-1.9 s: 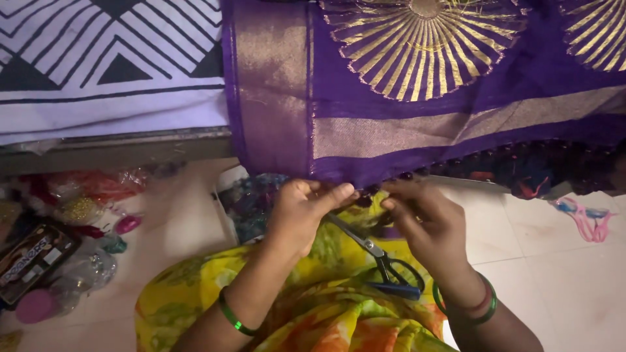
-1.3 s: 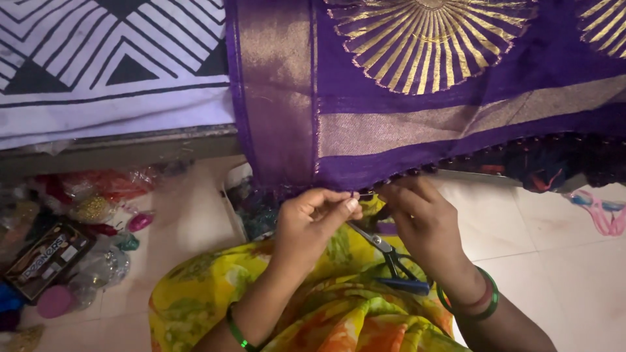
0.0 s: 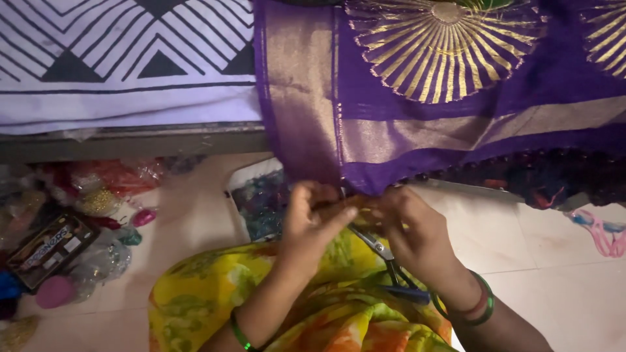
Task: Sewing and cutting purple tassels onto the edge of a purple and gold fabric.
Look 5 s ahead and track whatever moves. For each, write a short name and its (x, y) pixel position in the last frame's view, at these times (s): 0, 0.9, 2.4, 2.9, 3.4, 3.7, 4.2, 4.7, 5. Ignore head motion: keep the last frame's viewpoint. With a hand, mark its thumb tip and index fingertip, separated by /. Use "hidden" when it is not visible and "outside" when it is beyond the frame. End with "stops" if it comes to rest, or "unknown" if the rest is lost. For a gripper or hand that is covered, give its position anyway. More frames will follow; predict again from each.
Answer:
purple thread bundle: (370, 217) (372, 236) (377, 234) (476, 152) (503, 160) (483, 215) (376, 242) (362, 256) (360, 241)
left hand: (352, 205)/(341, 195) (326, 211)/(315, 203) (378, 200)/(389, 213) (366, 208)/(372, 223) (359, 208)/(367, 221) (353, 213)/(354, 210) (342, 186)/(343, 188) (357, 201)/(369, 200) (347, 206)/(346, 198)
right hand: (382, 216)/(378, 204) (385, 208)/(382, 197) (428, 197)/(435, 191) outside unknown

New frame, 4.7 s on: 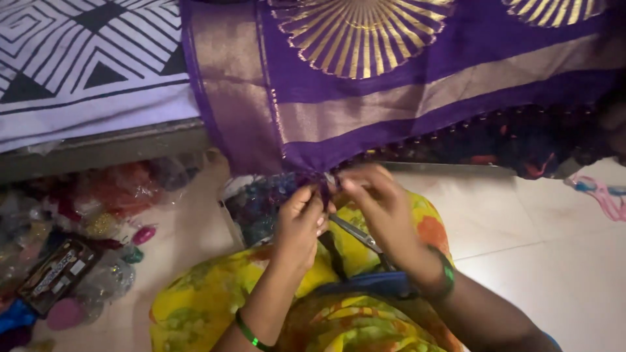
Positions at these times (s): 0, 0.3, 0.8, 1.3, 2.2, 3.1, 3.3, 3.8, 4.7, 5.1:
blue comb: (364, 285) (364, 285) (364, 285) (364, 285) (364, 285) (364, 285) (353, 269) (432, 268) (383, 190) (365, 173)
purple thread bundle: (333, 246) (327, 232) (343, 216) (340, 201) (333, 227) (330, 233) (316, 232) (320, 231) (318, 235) (317, 228)
left hand: (322, 195)/(333, 192) (305, 200)/(304, 192) (325, 178)/(332, 183) (327, 182)/(334, 183) (324, 195)/(335, 193) (330, 188)/(338, 184) (324, 186)/(335, 185) (316, 195)/(334, 201) (320, 180)/(333, 187) (317, 178)/(327, 183)
right hand: (349, 190)/(346, 187) (331, 179)/(326, 190) (360, 201)/(341, 217) (347, 203)/(339, 218) (342, 231)/(339, 233) (365, 225)/(364, 221) (375, 279)/(365, 266) (469, 280)/(462, 269) (380, 207)/(366, 192) (375, 186)/(350, 183)

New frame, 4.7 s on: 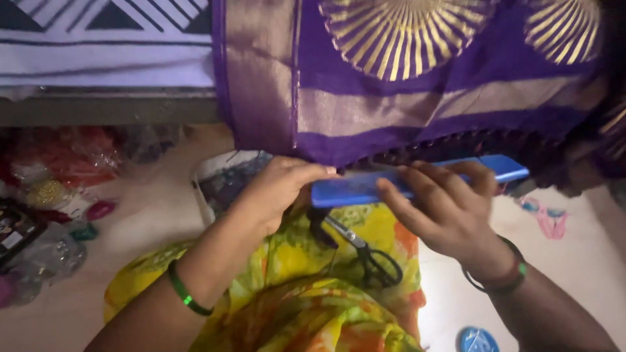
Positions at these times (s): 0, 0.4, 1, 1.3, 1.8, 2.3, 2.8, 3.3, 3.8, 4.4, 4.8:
blue comb: (421, 181) (402, 164) (383, 227) (406, 210) (360, 236) stops
purple thread bundle: (318, 225) (316, 218) (317, 209) (324, 222) (326, 219) (342, 194) (350, 184) (336, 214) (331, 232) (334, 230) (324, 227)
thin gold thread: hidden hidden hidden hidden hidden hidden hidden hidden outside (346, 202) (340, 206)
left hand: (328, 168)/(338, 177) (323, 166)/(331, 172) (321, 165)/(332, 173) (321, 183)/(332, 187) (324, 204)/(336, 214) (329, 185)/(332, 187) (328, 188)/(320, 177) (331, 187)/(339, 186) (329, 192)/(332, 187) (334, 192)/(339, 191) (313, 184)/(322, 184)
right hand: (389, 202)/(381, 185) (382, 181)/(361, 174) (371, 229)/(361, 229) (403, 219)/(400, 197) (345, 189)/(321, 181) (331, 197)/(327, 192) (336, 179)/(327, 184) (343, 214)/(344, 204) outside (365, 205)/(359, 202) (506, 223)/(498, 213)

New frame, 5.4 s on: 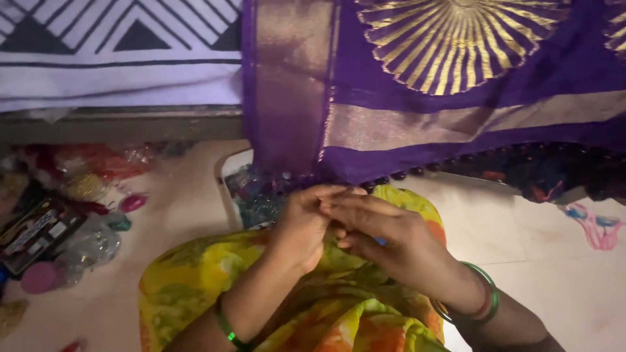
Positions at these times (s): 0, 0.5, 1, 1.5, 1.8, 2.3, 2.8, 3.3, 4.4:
purple thread bundle: (336, 231) (349, 226) (353, 244) (337, 241) (327, 255) (328, 236) (324, 242) (327, 247) (327, 248)
thin gold thread: (357, 223) (349, 226) (366, 199) (311, 172) (322, 176) (338, 183) (313, 195) (335, 182) (344, 183)
left hand: (345, 200)/(356, 194) (357, 194)/(367, 194) (355, 213)/(356, 208) (333, 190)/(337, 180) (333, 192)/(331, 182) (337, 197)/(340, 189) (328, 195)/(324, 188) (337, 195)/(340, 191) (342, 197)/(342, 192)
right hand: (345, 248)/(328, 210) (356, 250)/(362, 217) (392, 198)/(378, 188) (333, 189)/(315, 167) (343, 169)/(334, 165) (364, 197)/(354, 191) (331, 205)/(316, 179) (349, 201)/(339, 181) (350, 189)/(353, 176)

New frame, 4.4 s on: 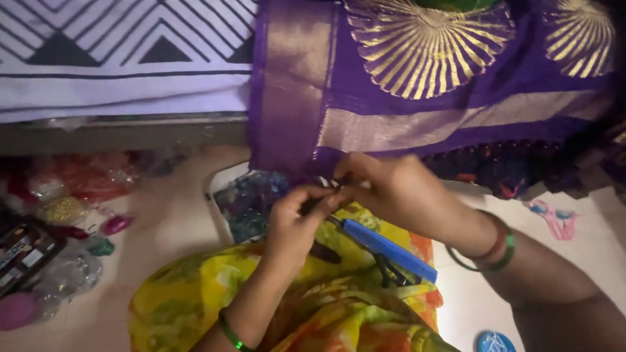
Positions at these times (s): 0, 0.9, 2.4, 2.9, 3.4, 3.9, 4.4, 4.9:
purple thread bundle: (323, 249) (336, 231) (330, 245) (329, 243) (334, 243) (336, 237) stops
thin gold thread: (335, 186) (337, 192) (329, 190) (338, 192) (347, 195) (345, 195) (339, 198) (353, 193)
left hand: (333, 200)/(333, 195) (334, 201)/(328, 195) (337, 207)/(334, 204) (342, 207)/(341, 206) (356, 219)/(352, 209) (327, 201)/(333, 184) (319, 187)/(318, 193) (343, 200)/(347, 190)
right hand: (342, 191)/(344, 178) (346, 194)/(344, 193) (358, 216)/(339, 200) (356, 211)/(352, 195) (360, 198)/(356, 194) (359, 205)/(355, 202) (372, 203)/(352, 194) (371, 201)/(367, 194)

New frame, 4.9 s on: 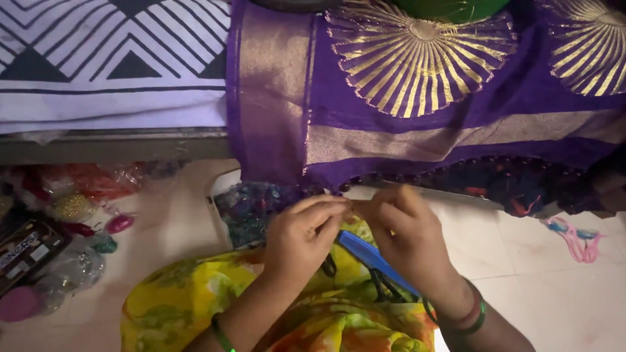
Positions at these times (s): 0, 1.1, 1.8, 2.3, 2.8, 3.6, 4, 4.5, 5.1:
black-handled scissors: (379, 279) (379, 279) (379, 279) (379, 279) (379, 279) (428, 281) (425, 275) (457, 259) (447, 235)
blue comb: (378, 262) (378, 262) (378, 262) (380, 254) (410, 256) (433, 270) stops
purple thread bundle: (328, 262) (328, 262) (328, 262) (328, 262) (328, 262) (328, 262) (328, 262) (328, 262) (341, 241)
thin gold thread: (348, 205) (346, 208) (330, 210) (329, 220) (332, 217) (333, 208) (331, 213) hidden hidden
left hand: (338, 212)/(342, 202) (344, 219)/(342, 217) (313, 208)/(309, 208) (325, 227)/(322, 224) (331, 225)/(326, 223) (324, 221)/(321, 223) (322, 220)/(319, 226) (330, 184)/(329, 171) (332, 196)/(337, 192)
right hand: (366, 214)/(362, 207) (358, 233)/(356, 212) (360, 220)/(362, 218) (388, 265)/(388, 250) (411, 281)/(414, 261) (435, 321)/(433, 307) (438, 313)/(431, 300) (451, 297)/(454, 271) (440, 268)/(440, 221)

